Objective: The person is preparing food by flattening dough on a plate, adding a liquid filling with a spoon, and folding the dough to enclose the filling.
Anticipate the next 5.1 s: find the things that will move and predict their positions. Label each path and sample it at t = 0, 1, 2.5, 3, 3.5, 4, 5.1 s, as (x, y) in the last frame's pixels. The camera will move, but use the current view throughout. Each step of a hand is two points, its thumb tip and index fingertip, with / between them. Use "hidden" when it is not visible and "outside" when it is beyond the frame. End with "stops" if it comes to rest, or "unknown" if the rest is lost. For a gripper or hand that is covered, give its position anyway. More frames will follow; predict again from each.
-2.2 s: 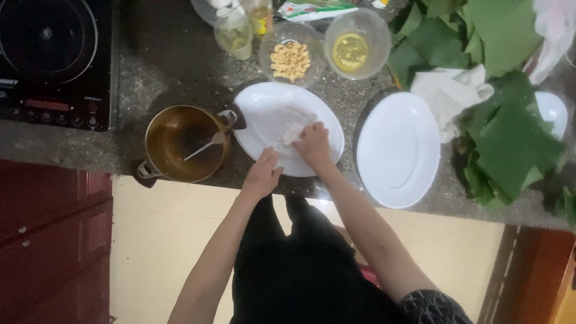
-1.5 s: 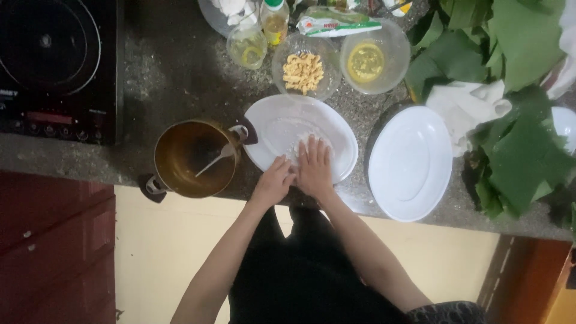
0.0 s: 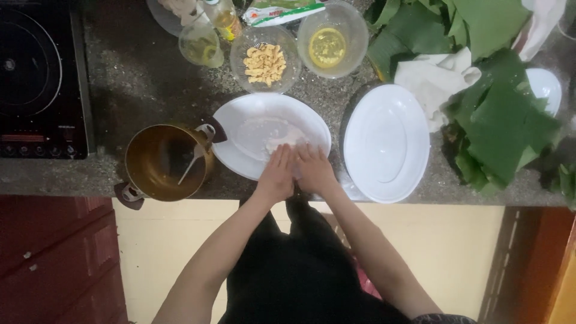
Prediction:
lump of white dough: (288, 144) (287, 146) (299, 128) (297, 144) (294, 143) (299, 147) (295, 152)
left hand: (292, 179)/(293, 153) (279, 155)/(272, 136) (303, 140)/(294, 122) (308, 141)/(303, 138) (319, 186)/(306, 149) (304, 163)/(298, 135) (310, 159)/(294, 142)
right hand: (299, 180)/(294, 152) (291, 180)/(287, 150) (316, 164)/(329, 148) (329, 153)/(336, 145) (332, 154)/(339, 145) (333, 156)/(341, 148) (335, 159)/(343, 150)

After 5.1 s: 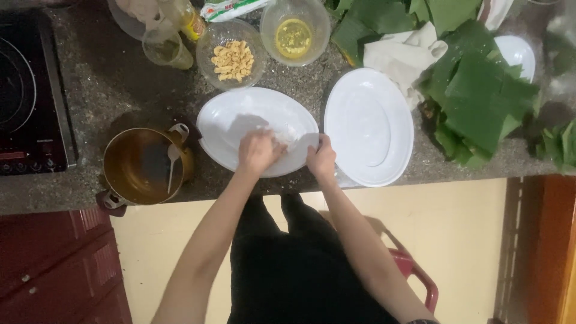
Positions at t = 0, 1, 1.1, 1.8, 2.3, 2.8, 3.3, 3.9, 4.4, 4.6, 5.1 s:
lump of white dough: (272, 142) (259, 138) (260, 139) (270, 145) (264, 135) (262, 134) (255, 145) (248, 139) (249, 139) (249, 138) (254, 133)
small white plastic spoon: (172, 167) (172, 167) (172, 167) (172, 167) (172, 167) (172, 167) (166, 162) (159, 158) (159, 160) (144, 159) (154, 166)
left hand: (286, 147)/(270, 133) (264, 143)/(263, 132) (260, 143)/(265, 133) (279, 156)/(264, 140) (270, 145)/(259, 133) (281, 164)/(268, 140) (180, 145)/(183, 154) (157, 168)/(152, 166) (149, 172)/(145, 169) (130, 172)/(134, 168) (141, 182)/(146, 174)
right hand: (312, 145)/(320, 136) (310, 148)/(317, 140) (310, 149)/(318, 140) (309, 149)/(320, 136) (275, 151)/(271, 134) (277, 160)/(268, 136) (253, 166)/(262, 134) (251, 143)/(258, 118) (250, 143)/(261, 120) (250, 145)/(260, 120) (259, 143)/(268, 120)

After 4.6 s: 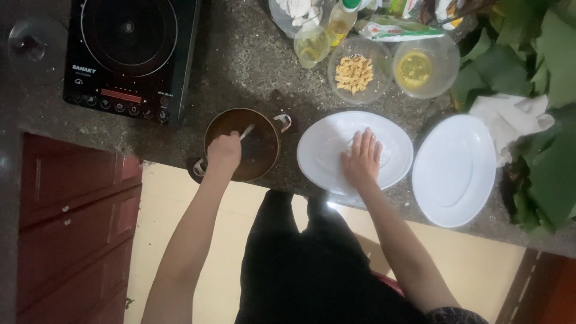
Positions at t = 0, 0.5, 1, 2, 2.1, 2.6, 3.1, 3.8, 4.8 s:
lump of white dough: (356, 148) (362, 144) (365, 155) (369, 154) (370, 154) (359, 155) (361, 149) (362, 155) (367, 160)
small white plastic spoon: (242, 136) (250, 145) (321, 155) (337, 159) (337, 159) (316, 151) (305, 152) stops
left hand: (236, 145)/(234, 142) (247, 158)/(250, 152) (318, 163)/(321, 166) (342, 164)/(348, 160) (344, 167)/(350, 162) (321, 157)/(321, 157) (347, 157)/(346, 143) (359, 152)/(354, 144) (368, 158)/(364, 155)
right hand: (343, 152)/(359, 132) (350, 153)/(367, 135) (405, 161)/(424, 150) (366, 154)/(381, 142) (364, 152)/(373, 141) (360, 156)/(361, 146) (353, 162)/(376, 123) (351, 188)/(366, 164) (350, 190)/(365, 165)

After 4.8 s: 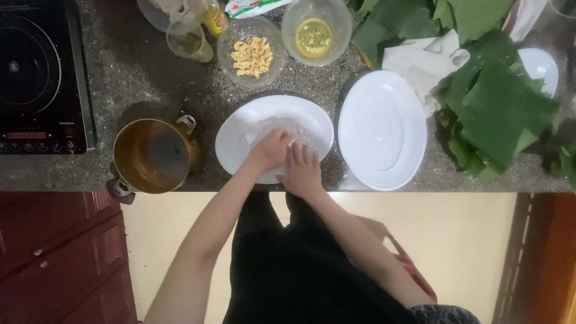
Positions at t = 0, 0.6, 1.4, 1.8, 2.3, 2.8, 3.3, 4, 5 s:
lump of white dough: (290, 142) (284, 139) (286, 143) (295, 144) (292, 147) (300, 144) (295, 139) (310, 126) (290, 148)
white oval plate: (275, 140) (276, 140) (276, 141) (278, 143) (279, 143) (283, 133) (286, 127) (281, 133) (284, 134)
left hand: (294, 140)/(293, 137) (288, 165)/(288, 141) (287, 150)/(280, 138) (302, 172)/(299, 151) (294, 138)/(278, 123) (300, 143)/(299, 139) (297, 164)/(300, 144) (315, 138)/(310, 115) (290, 173)/(294, 152)
right hand: (277, 177)/(289, 148) (286, 175)/(289, 146) (285, 178)/(297, 151) (295, 185)/(302, 156) (298, 181)/(300, 166) (295, 174)/(298, 164) (297, 173)/(297, 160) (305, 173)/(301, 166) (313, 178)/(301, 164)

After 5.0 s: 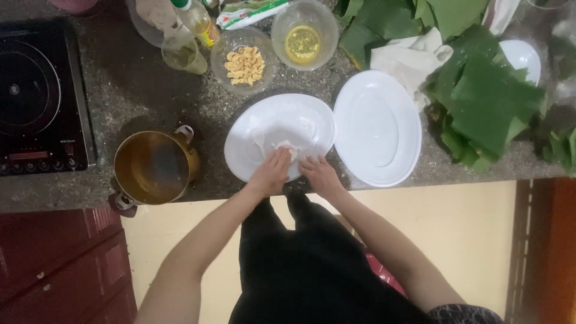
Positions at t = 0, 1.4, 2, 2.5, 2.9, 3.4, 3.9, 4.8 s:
lump of white dough: (286, 151) (286, 154) (272, 156) (285, 143) (292, 146) (289, 148) (288, 147) (307, 147)
small white plastic spoon: (262, 148) (262, 148) (245, 149) (242, 150) (245, 151) (237, 146) stops
left hand: (289, 177)/(291, 156) (291, 166)/(290, 154) (268, 165)/(263, 148) (264, 167)/(262, 154) (263, 172)/(260, 157) (280, 152)/(273, 134) (274, 144)/(275, 128) (258, 155)/(266, 145)
right hand: (311, 180)/(299, 167) (304, 172)/(302, 168) (271, 171)/(272, 144) (280, 139)/(284, 137) (304, 119)/(294, 136) (306, 126)/(294, 140) (298, 129)/(284, 126) (328, 120)/(310, 144)

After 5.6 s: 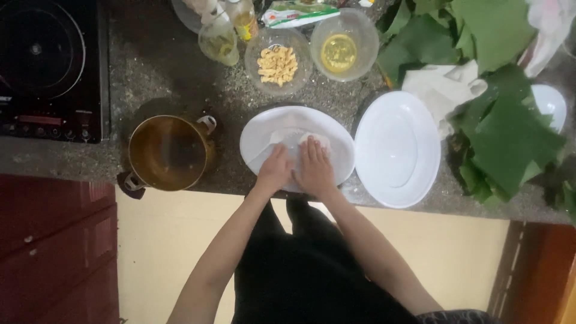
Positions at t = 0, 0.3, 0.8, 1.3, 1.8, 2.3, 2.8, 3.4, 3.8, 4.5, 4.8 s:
lump of white dough: (314, 142) (309, 140) (308, 134) (311, 138) (312, 140) (311, 132) (311, 147) (306, 155) (277, 137) (265, 144) (265, 144)
white oval plate: (297, 149) (297, 147) (294, 141) (296, 143) (297, 145) (288, 143) (287, 141) (283, 152) (283, 150) (278, 153) (278, 153)
left hand: (293, 155)/(284, 144) (292, 146)/(281, 130) (314, 125)/(302, 118) (318, 161)/(317, 154) (307, 130)/(294, 115) (324, 130)/(306, 115) (319, 156)/(317, 140) (311, 161)/(312, 151) (293, 143)/(292, 141) (305, 176)/(311, 164) (314, 173)/(315, 159)
right hand: (292, 170)/(304, 144) (304, 167)/(315, 140) (310, 172)/(316, 142) (318, 163)/(322, 145) (342, 163)/(357, 148) (341, 159)/(344, 154) (340, 156)/(342, 154) (339, 156)/(340, 156) (338, 159)/(340, 159) (336, 153)/(337, 151) (334, 153)/(335, 150)

